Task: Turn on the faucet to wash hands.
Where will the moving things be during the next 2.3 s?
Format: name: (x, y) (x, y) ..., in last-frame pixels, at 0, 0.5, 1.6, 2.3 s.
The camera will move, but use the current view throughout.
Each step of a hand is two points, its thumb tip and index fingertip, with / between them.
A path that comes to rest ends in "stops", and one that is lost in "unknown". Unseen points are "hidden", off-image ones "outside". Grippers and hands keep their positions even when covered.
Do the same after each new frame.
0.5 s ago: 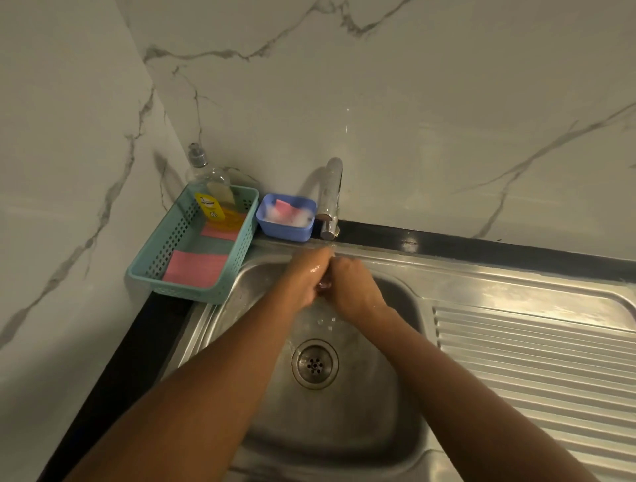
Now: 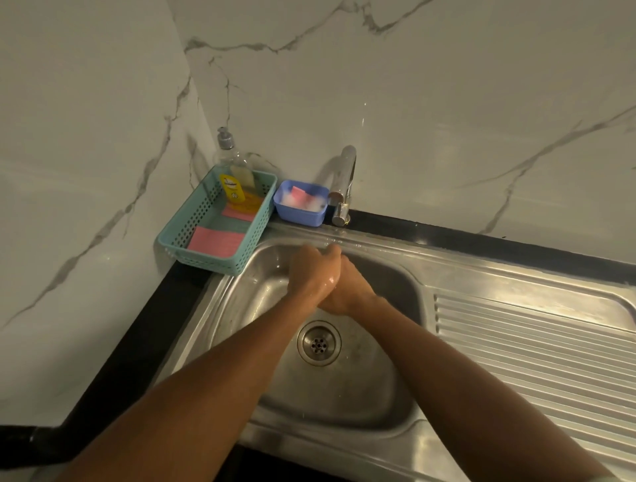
left hand: (332, 242)/(326, 261) (336, 236)/(337, 256) (287, 369)/(300, 335) (291, 352)/(303, 327)

